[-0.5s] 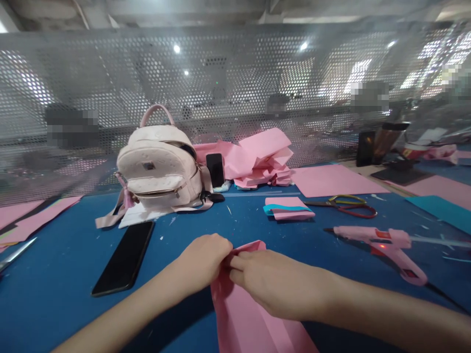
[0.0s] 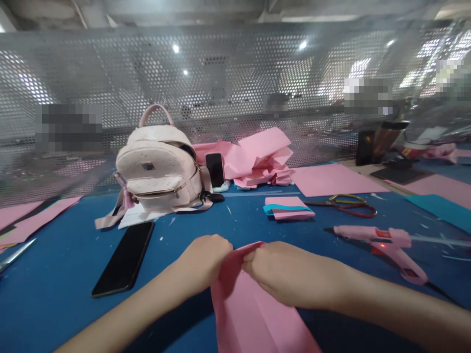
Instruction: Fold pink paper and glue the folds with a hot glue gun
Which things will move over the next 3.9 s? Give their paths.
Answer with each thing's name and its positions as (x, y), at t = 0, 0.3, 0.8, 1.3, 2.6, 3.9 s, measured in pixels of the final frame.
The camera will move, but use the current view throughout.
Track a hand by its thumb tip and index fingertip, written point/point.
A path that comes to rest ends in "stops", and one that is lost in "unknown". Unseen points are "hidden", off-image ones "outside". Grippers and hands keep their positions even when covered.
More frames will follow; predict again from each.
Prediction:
pink folded paper box: (256, 312) (261, 312) (250, 309) (241, 295) (241, 271) (257, 280)
left hand: (213, 263)/(221, 269) (214, 265)/(222, 269) (221, 254)/(229, 263) (230, 223)/(237, 225) (247, 226)/(249, 217) (224, 197)/(235, 201)
right hand: (269, 273)/(256, 286) (277, 272)/(274, 288) (252, 245)/(252, 245) (261, 231)/(261, 240) (254, 217)/(258, 224) (243, 215)/(239, 216)

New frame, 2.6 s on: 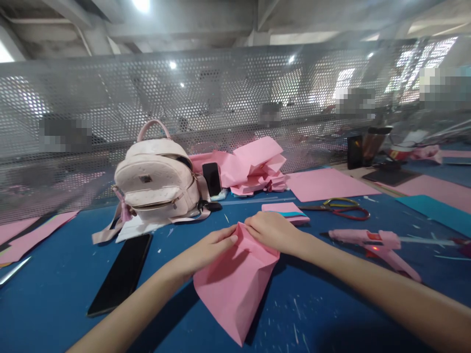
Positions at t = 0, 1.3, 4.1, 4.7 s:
pink folded paper box: (237, 280) (252, 288) (283, 304) (284, 303)
pink hot glue gun: (377, 243) (377, 243) (288, 280) (286, 273)
left hand: (241, 235)/(243, 225) (217, 207)/(228, 211) (233, 273)/(225, 281) (235, 274)/(227, 283)
right hand: (248, 225)/(253, 232) (237, 224)/(234, 225) (306, 296)/(294, 296) (297, 288)/(297, 289)

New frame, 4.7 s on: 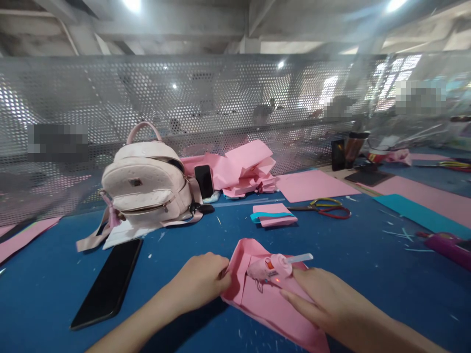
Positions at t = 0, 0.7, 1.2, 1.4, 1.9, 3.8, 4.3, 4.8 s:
pink folded paper box: (271, 300) (273, 302) (273, 302) (272, 301) (272, 301) (260, 314) (253, 311) (239, 288)
pink hot glue gun: (274, 271) (273, 272) (272, 269) (272, 266) (273, 263) (360, 226) stops
left hand: (225, 274)/(217, 284) (225, 275)/(217, 285) (224, 276)/(216, 284) (224, 277)/(217, 284) (223, 277)/(217, 284) (238, 269)/(242, 263) (213, 261)/(224, 255) (213, 254)/(224, 251)
right hand: (284, 285)/(284, 286) (287, 290)/(285, 293) (288, 283)/(277, 280) (287, 281)/(274, 274) (287, 278)/(277, 275) (402, 267)/(384, 259) (244, 276)/(246, 289) (249, 273)/(245, 279)

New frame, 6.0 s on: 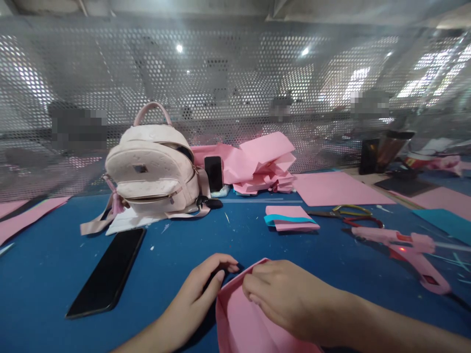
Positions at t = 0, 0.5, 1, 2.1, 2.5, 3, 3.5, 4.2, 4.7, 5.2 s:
pink folded paper box: (254, 329) (256, 328) (263, 323) (265, 324) (266, 324) (263, 326) (259, 328) stops
right hand: (257, 299)/(257, 305) (256, 291)/(257, 298) (269, 270)/(266, 283) (272, 281)/(260, 286) (268, 276)/(257, 280) (271, 287)/(251, 288) (267, 293)/(254, 300) (266, 297)/(250, 299) (261, 303)/(248, 302) (263, 299)/(247, 300)

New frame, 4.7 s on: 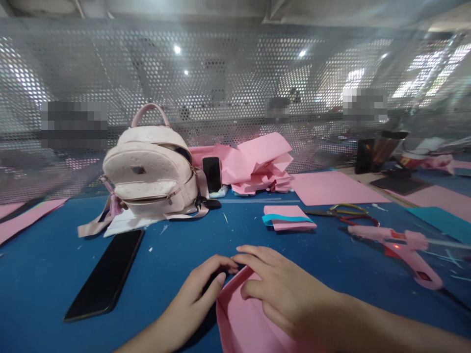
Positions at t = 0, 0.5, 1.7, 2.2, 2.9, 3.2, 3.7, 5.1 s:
right hand: (259, 302)/(246, 301) (260, 298)/(245, 299) (267, 281)/(252, 280) (269, 281)/(254, 274) (265, 297)/(244, 293) (265, 297)/(245, 292) (265, 322)/(262, 335) (268, 324)/(257, 307)

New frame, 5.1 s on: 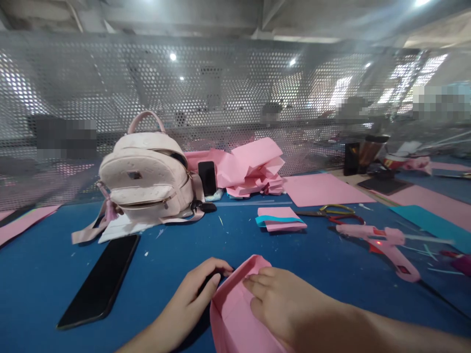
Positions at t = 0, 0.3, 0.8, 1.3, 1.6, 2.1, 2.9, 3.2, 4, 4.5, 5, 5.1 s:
pink folded paper box: (245, 322) (255, 328) (279, 350) (280, 351) outside (272, 315) (238, 261) (247, 257) (259, 288) (248, 297) (251, 327) (250, 338)
left hand: (224, 272)/(235, 276) (225, 275)/(235, 271) outside/(235, 271) outside/(239, 268) outside/(234, 265) outside/(208, 242) (227, 305)/(181, 232) (219, 284)/(207, 239) (225, 280)/(229, 285) (214, 273)/(199, 262) (229, 327)/(238, 297) outside/(240, 321)
right hand: (260, 320)/(250, 305) (264, 318)/(256, 311) (272, 281)/(259, 281) (261, 282)/(241, 288) (261, 289)/(234, 258) (278, 265)/(264, 276) (262, 251)/(253, 246) (270, 229)/(267, 232) (280, 239)/(270, 247) (262, 249)/(255, 252) (222, 279)/(226, 270) (220, 294)/(225, 282)

